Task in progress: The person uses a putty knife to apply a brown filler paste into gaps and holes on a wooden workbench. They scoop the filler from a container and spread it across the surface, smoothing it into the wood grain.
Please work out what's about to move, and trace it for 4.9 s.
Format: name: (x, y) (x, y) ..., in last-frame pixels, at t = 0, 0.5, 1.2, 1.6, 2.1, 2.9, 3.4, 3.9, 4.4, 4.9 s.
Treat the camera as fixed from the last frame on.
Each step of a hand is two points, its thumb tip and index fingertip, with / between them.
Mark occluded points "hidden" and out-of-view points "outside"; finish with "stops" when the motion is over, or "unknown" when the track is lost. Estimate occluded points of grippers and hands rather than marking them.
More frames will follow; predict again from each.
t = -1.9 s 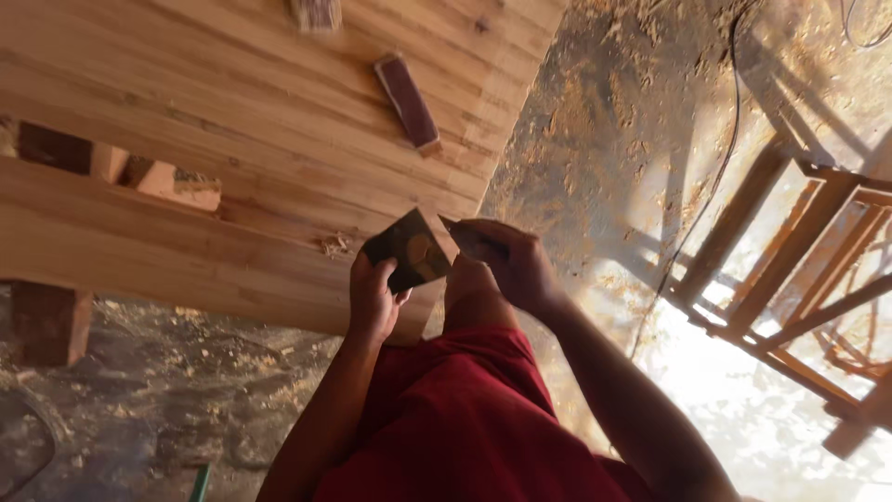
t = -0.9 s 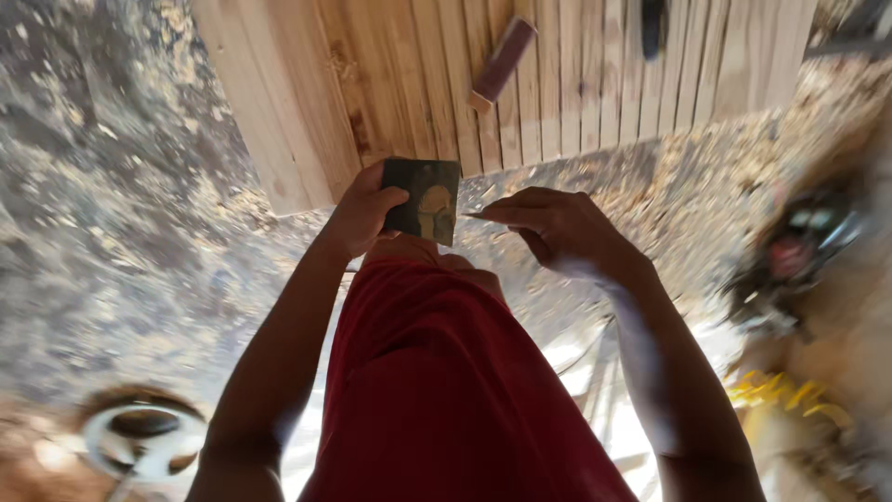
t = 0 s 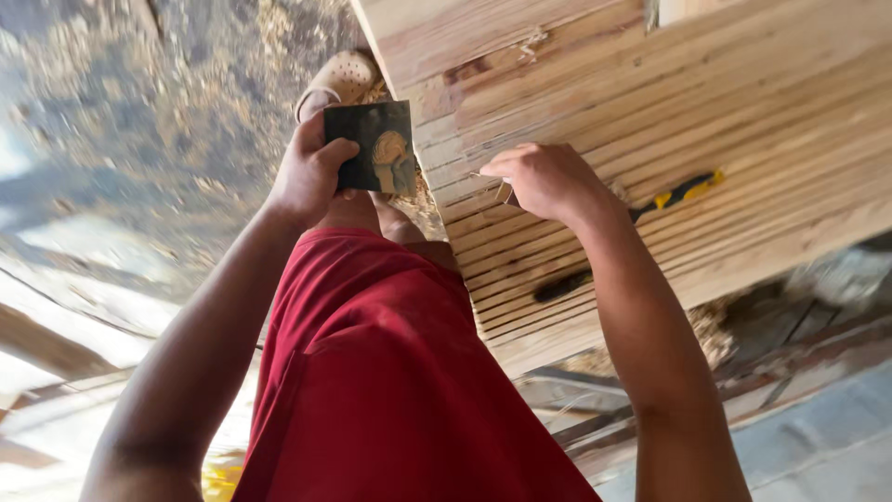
dark square scraper with a blob of brown filler: (369, 146) (400, 246) (390, 239) (400, 218) (395, 221) (418, 229) (423, 237) (417, 244) (408, 240) (408, 239)
gray metal putty scraper blade: (488, 174) (485, 177) (484, 176) (487, 201) (510, 194) (508, 197) (495, 193) (490, 203) (498, 180) (503, 200)
left hand: (355, 145)/(362, 122) (384, 251)/(386, 225) (376, 259)/(377, 236) (383, 225)/(385, 207) (398, 218)/(399, 197) (405, 233)/(401, 206) (411, 242)/(411, 219) (408, 246)/(408, 226) (399, 244)/(398, 221) (398, 244)/(398, 223)
right hand: (520, 172)/(488, 170) (500, 168)/(474, 176) (504, 169)/(476, 175) (511, 212)/(480, 203) (511, 196)/(504, 171) (527, 201)/(502, 192) (518, 187)/(485, 191) (503, 191)/(479, 202) (514, 177)/(495, 174) (497, 202)/(479, 196)

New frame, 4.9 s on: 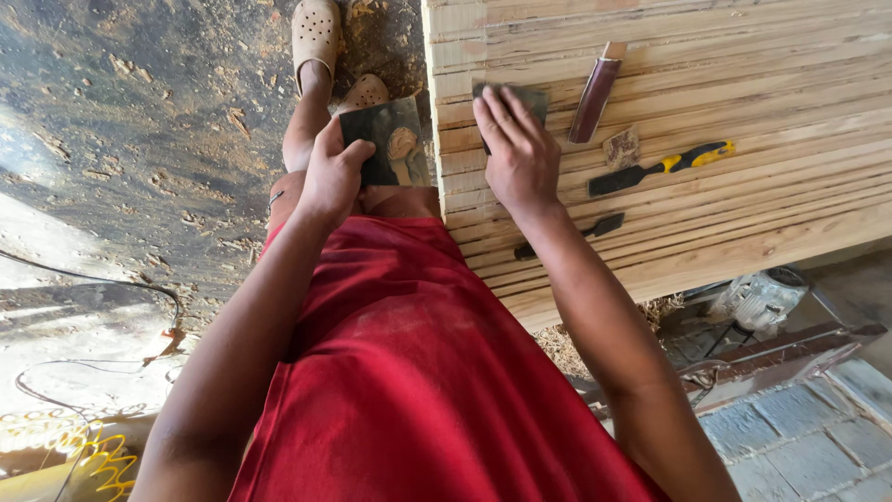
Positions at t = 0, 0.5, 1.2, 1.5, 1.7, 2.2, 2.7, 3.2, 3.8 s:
dark square scraper with a blob of brown filler: (385, 142) (388, 152) (389, 148) (392, 150) (389, 150) (388, 156) (375, 157) (383, 162) (400, 162)
gray metal putty scraper blade: (511, 114) (518, 115) (519, 114) (505, 117) (519, 124) (520, 147) (522, 131) (517, 137) (499, 153)
left hand: (372, 144)/(375, 119) (375, 150)/(379, 127) (377, 149)/(379, 122) (379, 151)/(384, 127) (376, 153)/(380, 129) (374, 154)/(379, 133) (362, 156)/(367, 131) (370, 162)/(373, 147) (385, 158)/(389, 135)
right hand: (503, 116)/(483, 103) (505, 111)/(486, 101) (506, 110)/(486, 102) (501, 117)/(476, 107) (531, 143)/(513, 123) (535, 156)/(519, 138) (510, 141)/(489, 135) (505, 148)/(483, 142) (508, 163)/(490, 137)

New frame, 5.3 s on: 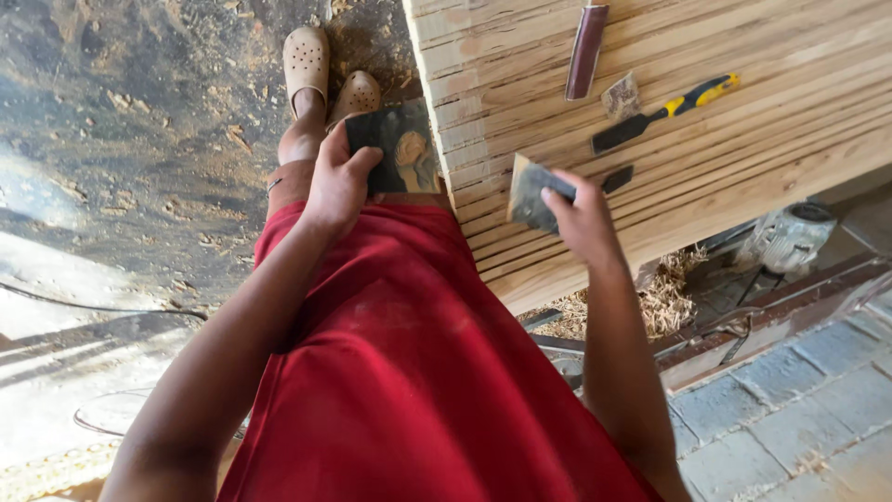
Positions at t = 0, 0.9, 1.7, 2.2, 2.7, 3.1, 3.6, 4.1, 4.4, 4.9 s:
dark square scraper with a blob of brown filler: (392, 149) (482, 212) (446, 170) (413, 205) (419, 211) (420, 211) (424, 208) (422, 209) (439, 208) (443, 210)
gray metal putty scraper blade: (539, 195) (556, 247) (540, 235) (527, 164) (524, 157) (546, 148) (549, 156) (567, 146) (568, 146) (556, 148)
left hand: (376, 150)/(381, 124) (471, 210)/(479, 188) (434, 178)/(431, 150) (401, 206)/(401, 184) (406, 212)/(406, 191) (410, 212)/(409, 193) (411, 212)/(411, 186) (411, 215)/(412, 189) (428, 210)/(429, 187) (433, 210)/(434, 191)
right hand: (543, 191)/(543, 170) (561, 245)/(553, 240) (546, 227)/(526, 236) (538, 162)/(518, 160) (540, 143)/(515, 154) (564, 142)/(542, 145) (544, 161)/(527, 157) (593, 134)/(563, 140) (569, 149)/(552, 146) (573, 136)/(547, 146)

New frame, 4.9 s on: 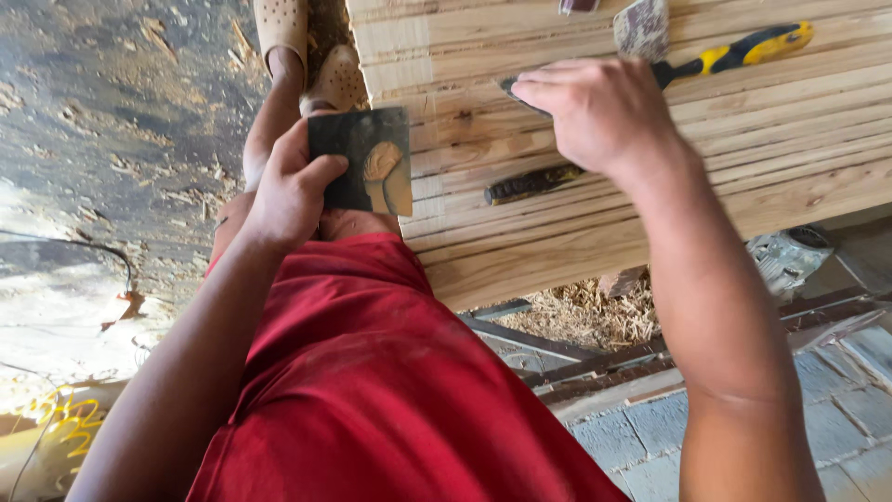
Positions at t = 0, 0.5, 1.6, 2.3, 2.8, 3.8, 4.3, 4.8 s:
dark square scraper with a blob of brown filler: (360, 160) (367, 156) (391, 151) (377, 150) (384, 140) (404, 108) (420, 99) (443, 107)
gray metal putty scraper blade: (532, 93) (570, 87) (575, 91) (529, 108) (497, 126) (729, 45) (680, 192) (659, 44)
chisel with yellow and black handle: (704, 64) (704, 64) (704, 64) (704, 64) (704, 64) (708, 70) (658, 144) (709, 144)
left hand: (342, 158)/(350, 131) (349, 153)/(359, 121) (372, 151)/(384, 118) (357, 149)/(367, 114) (365, 139)/(376, 104) (389, 142)/(383, 113) (403, 137)/(405, 102) (424, 148)/(427, 113)
right hand: (560, 78)/(521, 89) (571, 89)/(550, 86) (578, 96)/(552, 88) (567, 86)/(524, 99) (529, 108)/(493, 112) (762, 27)/(751, 18) (699, 180)/(693, 187) (687, 41)/outside

